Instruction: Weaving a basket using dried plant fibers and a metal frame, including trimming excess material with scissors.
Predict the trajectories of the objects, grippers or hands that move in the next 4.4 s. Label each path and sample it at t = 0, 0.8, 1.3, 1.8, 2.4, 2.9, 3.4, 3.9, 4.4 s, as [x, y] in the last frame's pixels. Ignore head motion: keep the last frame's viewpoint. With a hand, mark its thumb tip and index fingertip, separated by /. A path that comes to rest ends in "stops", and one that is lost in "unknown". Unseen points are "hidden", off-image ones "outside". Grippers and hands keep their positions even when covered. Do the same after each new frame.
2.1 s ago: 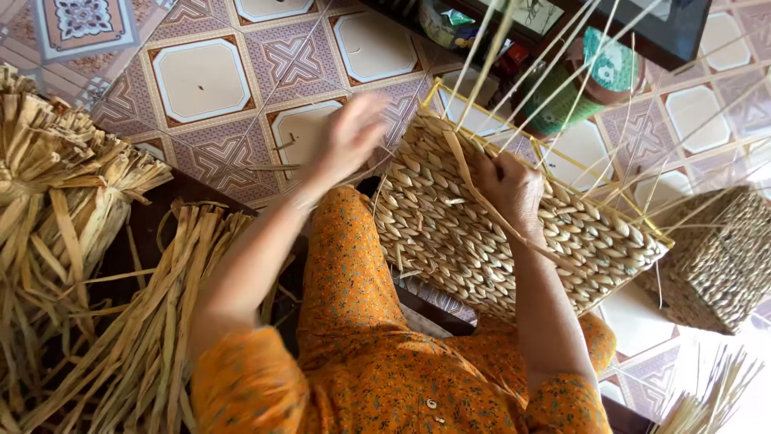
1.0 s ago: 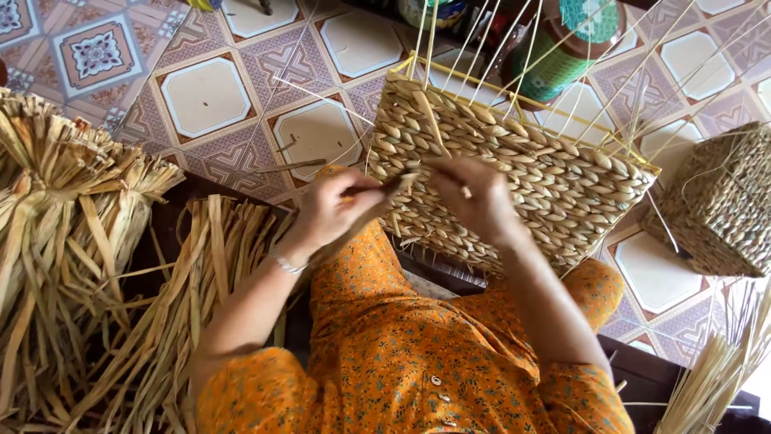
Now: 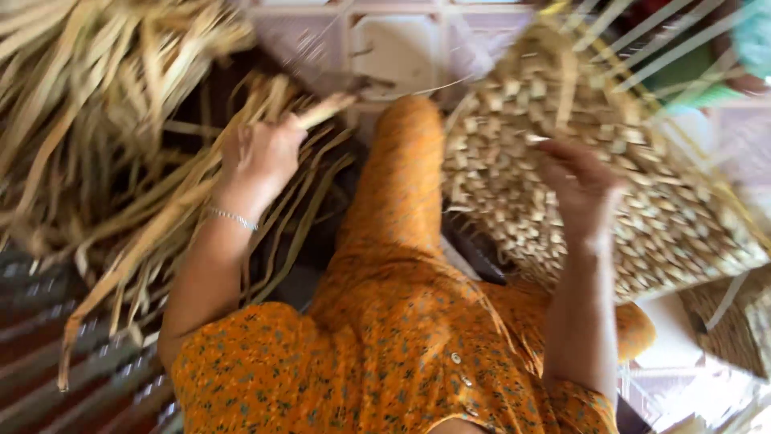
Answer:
unfinished woven basket with yellow metal frame: [584, 181] [584, 181] [584, 181] [584, 181] [587, 225] [587, 224] [576, 223] stops
long tan dried fiber strand: hidden hidden [377, 181] [499, 191] [643, 203] [639, 202] [647, 148] [646, 135] [628, 129]
left hand: [299, 129]/[290, 136] [325, 139]/[327, 130] [437, 183]/[438, 187] [501, 129]/[514, 102] [569, 95]/[573, 96] [595, 76]/[597, 74] [594, 89]/[589, 100] [607, 116]/[602, 104] [595, 86]/[589, 102]
right hand: [543, 160]/[545, 143] [530, 156]/[531, 151] [498, 158]/[484, 149] outside [611, 110]/[615, 110] [601, 111]/[611, 103] [654, 140]/[660, 149] [666, 136]/[660, 154] [625, 127]/[645, 137]

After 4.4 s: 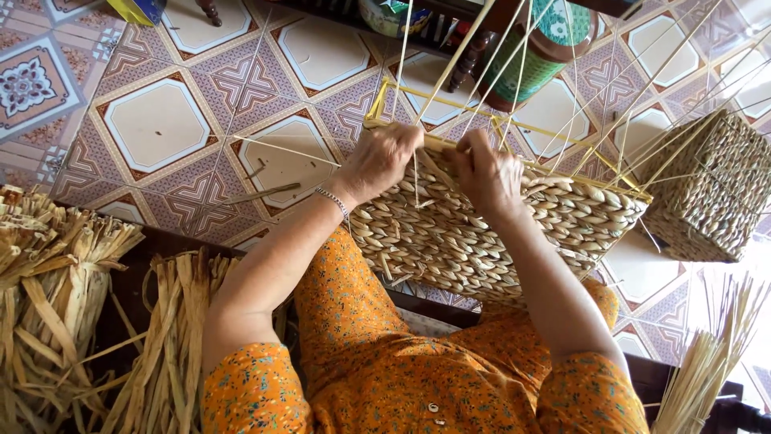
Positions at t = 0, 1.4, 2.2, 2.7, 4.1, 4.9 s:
unfinished woven basket with yellow metal frame: [488, 217] [485, 219] [486, 217] [483, 219] [479, 215] [471, 217]
long tan dried fiber strand: [452, 147] [459, 179] [463, 173] [473, 156] [485, 176] [503, 168]
left hand: [410, 129]/[412, 143] [446, 151]/[440, 139] [437, 122]/[443, 125] [431, 151]/[457, 140] [461, 123]/[478, 107] [475, 159]/[462, 155]
right hand: [448, 147]/[467, 147] [465, 152]/[470, 160] [466, 162]/[467, 160] [494, 143]/[502, 143] [475, 192]/[499, 171] [527, 173]/[529, 174]

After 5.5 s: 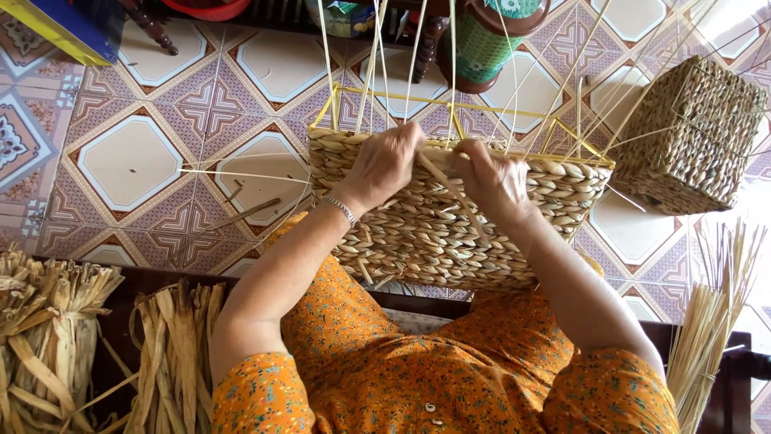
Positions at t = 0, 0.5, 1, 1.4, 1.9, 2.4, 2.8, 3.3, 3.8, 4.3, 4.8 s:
unfinished woven basket with yellow metal frame: [452, 205] [449, 204] [451, 205] [454, 204] [450, 204] [437, 202] [441, 208] [444, 205] [438, 213] [435, 218] [439, 220]
long tan dried fiber strand: [446, 181] [464, 180] [480, 212] [491, 209] [484, 206] [493, 211] [465, 204] [446, 181] [439, 185] [440, 199] [428, 187]
left hand: [412, 137]/[416, 145] [432, 133]/[434, 131] [453, 183]/[448, 161] [447, 154]/[442, 147] [437, 129]/[437, 127] [438, 151]/[435, 153] [436, 156]/[435, 157] [418, 151]/[428, 153] [429, 123]/[423, 117] [428, 162]/[433, 162] [356, 81]/[345, 64]
right hand: [451, 152]/[462, 153] [464, 189]/[473, 183] [500, 140]/[495, 145] [471, 160]/[482, 156] [473, 171]/[488, 179] [567, 268]/[568, 261] [518, 199]/[536, 191] [445, 177]/[444, 158] [442, 185]/[441, 165] [433, 185]/[438, 166] [444, 188]/[444, 176]

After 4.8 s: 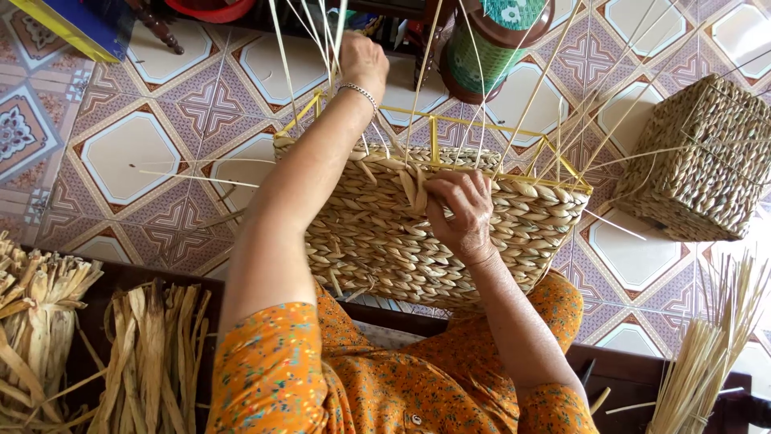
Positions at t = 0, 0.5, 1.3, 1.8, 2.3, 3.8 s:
long tan dried fiber strand: [414, 190] [416, 175] hidden hidden hidden hidden
left hand: [356, 80]/[346, 62] [412, 146]/[411, 149] [425, 153]/[415, 155] [423, 148]/[422, 152] [438, 141]/[426, 138] [461, 154]/[458, 153]
right hand: [432, 192]/[431, 181] [439, 182]/[436, 173] [433, 183]/[430, 176] [446, 140]/[443, 135] [449, 154]/[468, 171] [475, 170]/[487, 164]

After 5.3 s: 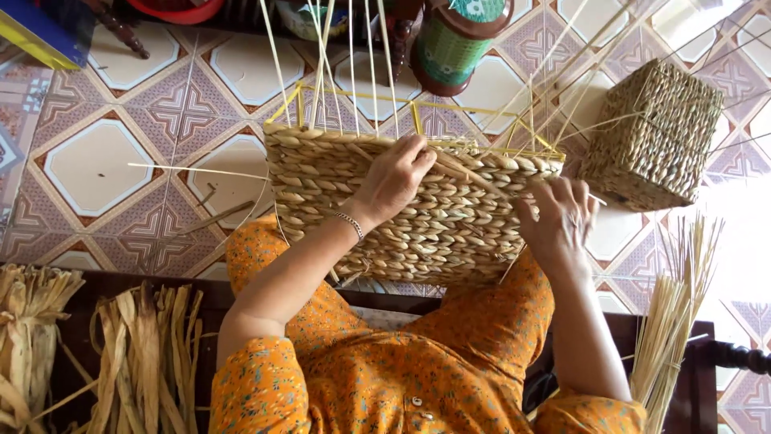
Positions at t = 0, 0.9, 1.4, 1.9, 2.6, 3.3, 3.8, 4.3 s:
unfinished woven basket with yellow metal frame: [410, 203] [409, 204] [398, 205] [415, 204] [393, 199] [392, 193] [392, 209] [401, 202]
long tan dried fiber strand: hidden hidden hidden hidden hidden [165, 394] [331, 274] [585, 312]
left hand: [424, 156]/[432, 150] [430, 155]/[432, 149] [424, 137]/[427, 127] [450, 148]/[452, 124] [118, 367]/[97, 368] [200, 306]/[194, 313] [381, 259]/[383, 257] [419, 143]/[418, 121]
right hand: [516, 197]/[527, 189] [454, 147]/[460, 135] [450, 159]/[453, 164] [478, 183]/[479, 188] [471, 174]/[472, 178] [452, 163]/[455, 160] [418, 209]/[404, 207] [661, 174]/[655, 142]

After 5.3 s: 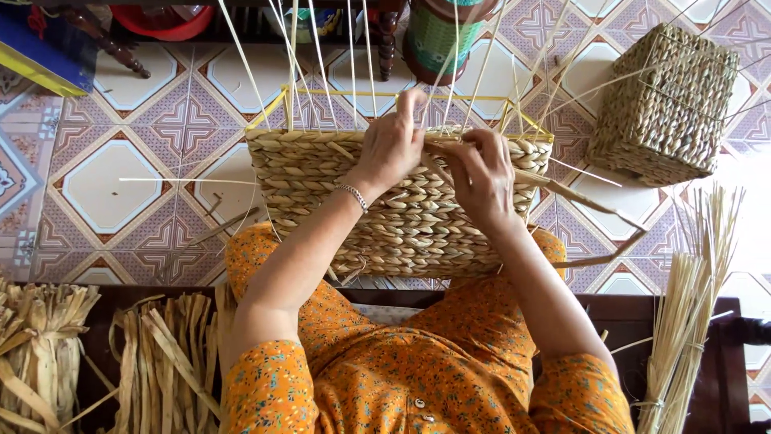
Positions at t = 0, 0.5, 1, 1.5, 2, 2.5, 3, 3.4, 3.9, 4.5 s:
long tan dried fiber strand: [554, 187] [574, 208] [569, 195] [565, 172] [560, 240] [609, 173] [597, 169] [597, 164] [561, 180] [527, 177]
left hand: [420, 120]/[422, 106] [428, 136]/[435, 138] [457, 165]/[437, 158] [422, 148]/[428, 145] [445, 123]/[458, 100] [450, 178]/[466, 154] [463, 172]/[454, 160] [451, 154]/[453, 144] [444, 137]/[440, 145] [460, 128]/[464, 113]
right hand: [447, 162]/[453, 149] [488, 155]/[489, 157] [494, 140]/[500, 148] [453, 145]/[485, 144] [468, 191]/[483, 170] [513, 144]/[518, 143] [525, 143]/[546, 154] [518, 152]/[529, 153] [467, 153]/[487, 161] [504, 176]/[516, 170]

